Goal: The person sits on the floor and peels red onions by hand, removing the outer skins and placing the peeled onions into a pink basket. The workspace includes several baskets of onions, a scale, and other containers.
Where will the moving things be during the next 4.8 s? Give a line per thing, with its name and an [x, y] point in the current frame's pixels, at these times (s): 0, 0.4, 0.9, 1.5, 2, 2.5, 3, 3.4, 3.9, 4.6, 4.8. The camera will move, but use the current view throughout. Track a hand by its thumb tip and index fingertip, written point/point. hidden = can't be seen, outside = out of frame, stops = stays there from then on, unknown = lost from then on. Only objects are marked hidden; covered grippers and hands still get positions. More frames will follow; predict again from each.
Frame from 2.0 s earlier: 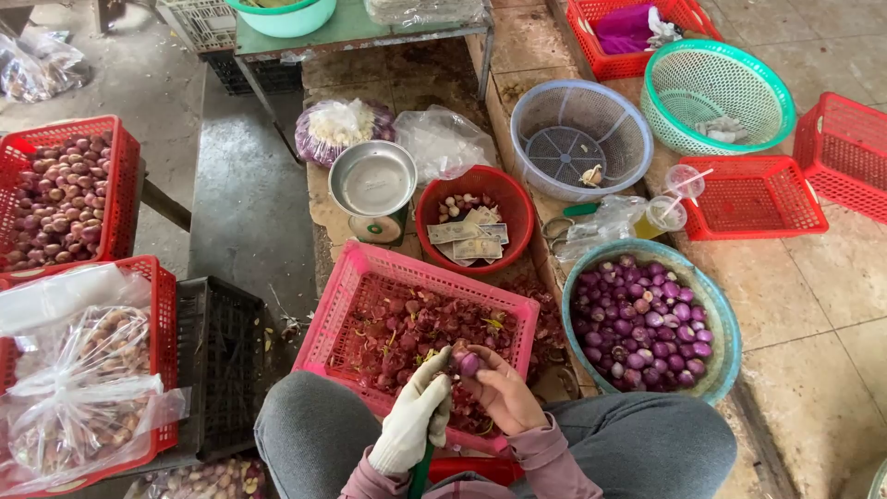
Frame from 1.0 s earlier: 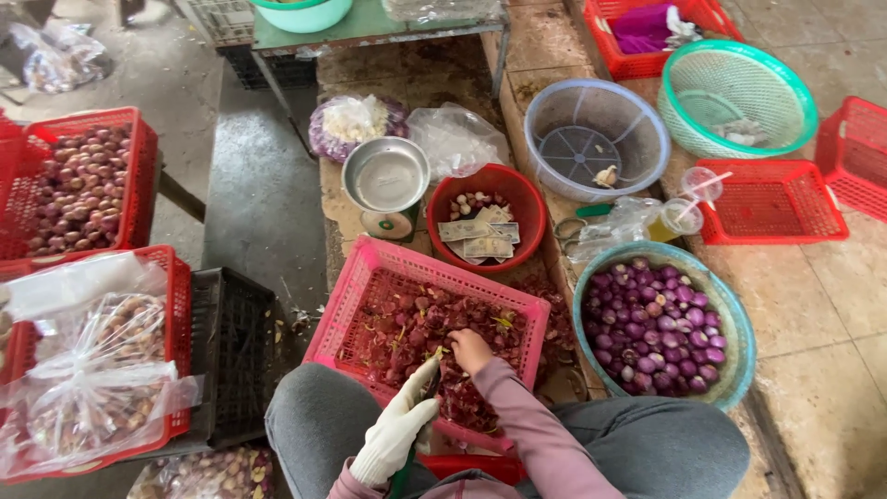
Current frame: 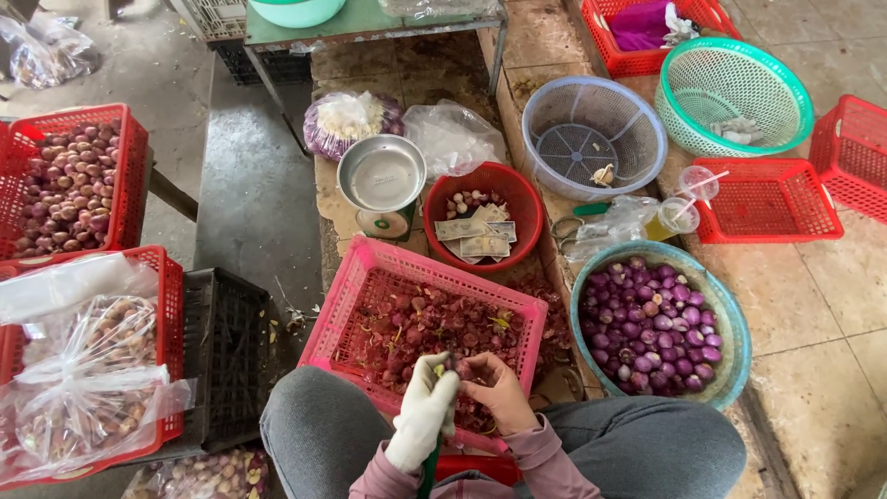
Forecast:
green-handled knife: [435, 441] [437, 437] [444, 424] [441, 439] [435, 438] [451, 410] [442, 437] [427, 438] [450, 413] [438, 439] [443, 429]
red onion with short sprout: [456, 367] [470, 374] [475, 368] [472, 369] [472, 374] [482, 369] [476, 366] [478, 363] [483, 363] [486, 371] [491, 375]
left hand: [453, 374]/[451, 361] [463, 403]/[465, 353] [471, 400]/[466, 354] [461, 373]/[459, 376] [449, 369]/[451, 370] [475, 396]/[472, 359] [455, 382]/[458, 350] [454, 388]/[446, 340] [475, 397]/[474, 360] [464, 405]/[468, 355] [472, 402]/[475, 362]
right hand: [457, 382]/[464, 366] [481, 365]/[470, 355] [478, 372]/[473, 348] [478, 375]/[472, 354] [479, 379]/[473, 340] [486, 366]/[487, 361] [483, 376]/[482, 358] [487, 371]/[484, 353] [487, 368]/[486, 357] [486, 380]/[488, 363] [483, 380]/[492, 362]

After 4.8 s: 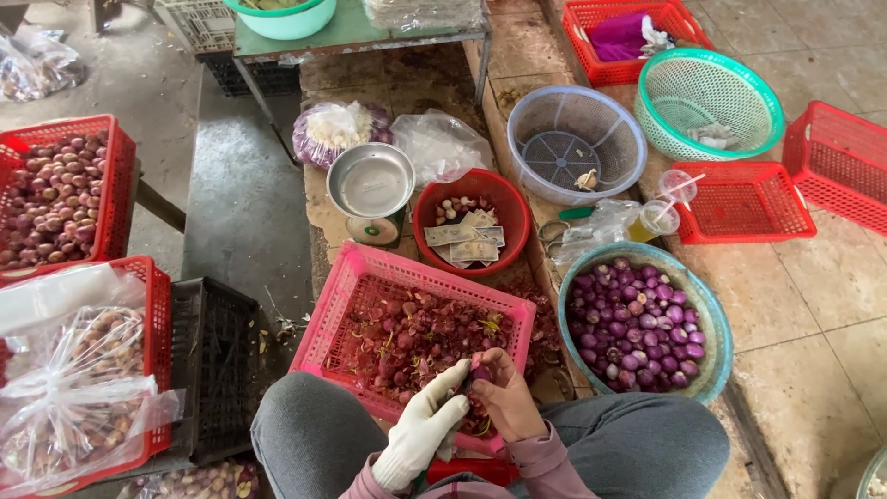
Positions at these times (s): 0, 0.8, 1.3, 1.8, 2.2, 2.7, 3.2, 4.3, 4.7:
green-handled knife: [435, 427] [414, 428] [437, 444] [417, 433] [420, 445] [409, 437] [434, 431] stops
red onion with short sprout: [481, 374] [476, 374] [476, 369] [529, 348] hidden hidden hidden hidden hidden
small pinkish onion: hidden hidden hidden hidden hidden [479, 341] [471, 351] [464, 361] [461, 366]
left hand: [463, 400]/[465, 361] [422, 366]/[418, 337] [468, 410]/[461, 355] [432, 375]/[428, 342] [443, 420]/[452, 395] [431, 409]/[435, 369] [462, 393]/[462, 353] [456, 384]/[452, 352] [440, 367]/[439, 366]
right hand: [474, 379]/[482, 362] [481, 381]/[474, 357] [485, 372]/[474, 357] [535, 365]/[543, 340] [487, 343]/[482, 334] [477, 344]/[473, 337] [471, 370]/[471, 349] [468, 368]/[472, 357] [471, 370]/[463, 355]

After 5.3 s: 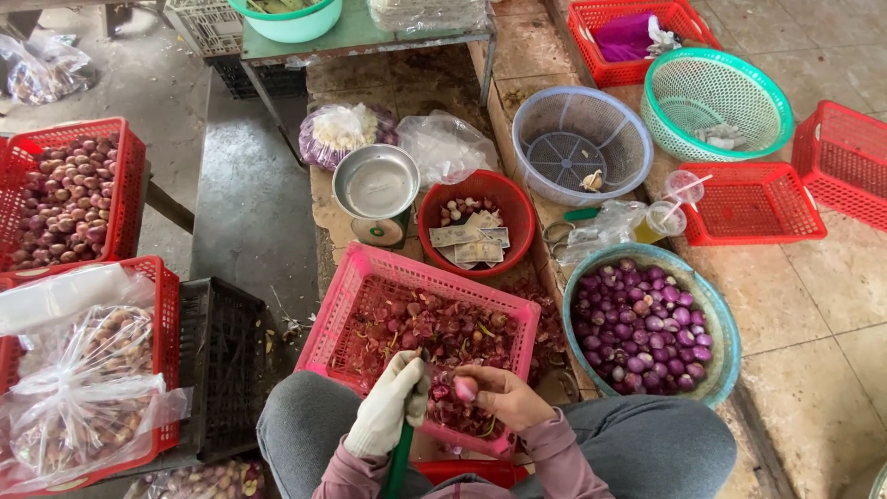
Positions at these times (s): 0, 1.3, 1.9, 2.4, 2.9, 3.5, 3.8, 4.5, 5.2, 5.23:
green-handled knife: [409, 423] [440, 430] [433, 416] [417, 423] [431, 430] [416, 429] [428, 431] [439, 434] [410, 422] [408, 419]
small pinkish onion: [466, 388] [477, 361] [471, 367] [472, 375] hidden hidden hidden hidden hidden hidden
red onion with long green sprout: hidden hidden hidden hidden hidden [479, 338] [462, 351] [469, 356] [457, 375] [457, 375]
left hand: [418, 359]/[418, 367] [462, 393]/[462, 356] [449, 385]/[448, 350] [428, 365]/[419, 334] [453, 400]/[449, 362] [439, 395]/[434, 365] [448, 387]/[437, 351] [454, 375]/[451, 350] [426, 359]/[429, 343] [429, 361]/[428, 340]
right hand: [471, 394]/[456, 372] [474, 370]/[480, 348] [473, 370]/[470, 347] [481, 384]/[479, 363] [535, 343]/[537, 313] [487, 334]/[486, 322] [473, 346]/[456, 342] [473, 362]/[475, 355] [467, 374]/[457, 357] [469, 372]/[460, 355]

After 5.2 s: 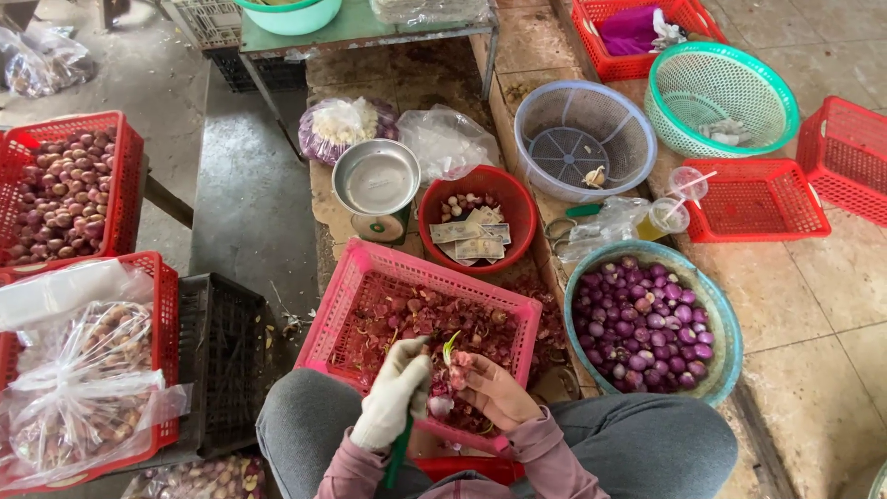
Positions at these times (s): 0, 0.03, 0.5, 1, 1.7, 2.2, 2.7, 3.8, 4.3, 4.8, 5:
green-handled knife: [409, 423] [407, 420] [429, 422] [434, 414] [435, 435] [437, 437] [427, 428] [434, 438] [426, 432] [435, 442] [425, 434]
red onion with long green sprout: [456, 374] [457, 374] [462, 365] [466, 359] [467, 360] [463, 361] [461, 358] [475, 369] [471, 370] stops
left hand: [425, 359]/[429, 343] [428, 361]/[427, 339] [449, 379]/[448, 348] [456, 396]/[461, 355] [460, 390]/[465, 358] [455, 370]/[458, 371] [442, 362]/[451, 341] [454, 390]/[459, 357] [439, 378]/[439, 347] [463, 407]/[459, 357] [444, 384]/[443, 350]
right hand: [467, 374]/[457, 356] [468, 372]/[460, 354] [473, 367]/[466, 354] [471, 368]/[464, 350] [469, 369]/[472, 351] [464, 368]/[467, 355] [465, 369]/[464, 344] [479, 375]/[474, 353] [477, 370]/[477, 333] [477, 366]/[466, 353] [477, 368]/[465, 352]

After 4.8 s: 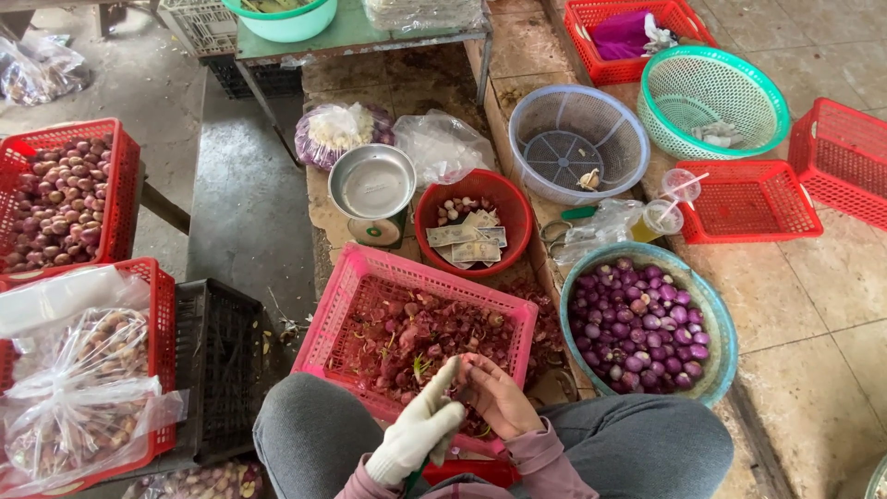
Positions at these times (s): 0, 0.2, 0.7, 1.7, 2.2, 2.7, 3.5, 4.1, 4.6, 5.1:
green-handled knife: [431, 442] [421, 434] [421, 438] [406, 422] [426, 434] [422, 437] [420, 432] [424, 434] [411, 426] [422, 436]
small pink-red onion: hidden hidden hidden [446, 336] [457, 365] [461, 368] [440, 394] [456, 364] stops
left hand: [459, 408]/[455, 358] [440, 385]/[439, 351] [434, 388]/[447, 359] [396, 382]/[406, 365] [449, 397]/[445, 357] [446, 391]/[441, 351] [426, 357]/[431, 358] [450, 394]/[447, 348] [425, 374]/[419, 345] [442, 394]/[448, 359]
right hand: [473, 367]/[462, 354] [473, 368]/[461, 353] [466, 378]/[470, 335] [447, 343]/[447, 326] [457, 379]/[457, 356] [478, 357]/[459, 351] [437, 402]/[442, 385] [474, 359]/[458, 351] [469, 369]/[458, 354] [466, 369]/[458, 355]

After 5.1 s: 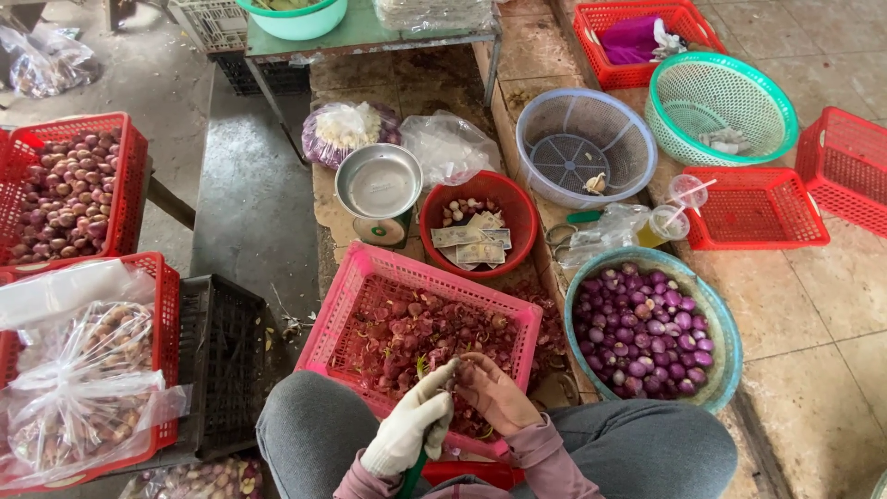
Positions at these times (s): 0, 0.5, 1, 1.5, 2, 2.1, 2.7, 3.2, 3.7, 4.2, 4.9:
green-handled knife: [428, 438] [418, 429] [425, 436] [409, 441] [370, 447] [367, 447] [408, 439] [438, 408] [427, 425] [437, 403] [425, 424]
small pink-red onion: [464, 373] [465, 368] [463, 376] [504, 248] [505, 237] stops
left hand: [449, 397]/[454, 362] [424, 377]/[418, 348] [439, 379]/[438, 358] [419, 397]/[416, 365] [368, 391]/[370, 365] [366, 391]/[367, 365] [427, 404]/[423, 363] [458, 386]/[453, 355] [429, 366]/[433, 377] [453, 392]/[445, 344] [432, 364]/[434, 365]
right hand: [472, 372]/[464, 358] [475, 367]/[473, 354] [472, 376]/[464, 359] [494, 288]/[502, 270] [389, 386]/[368, 365] [389, 385]/[380, 371] [461, 368]/[461, 349] [464, 374]/[464, 360] [468, 367]/[450, 358] [468, 355]/[455, 338] [469, 364]/[458, 351]

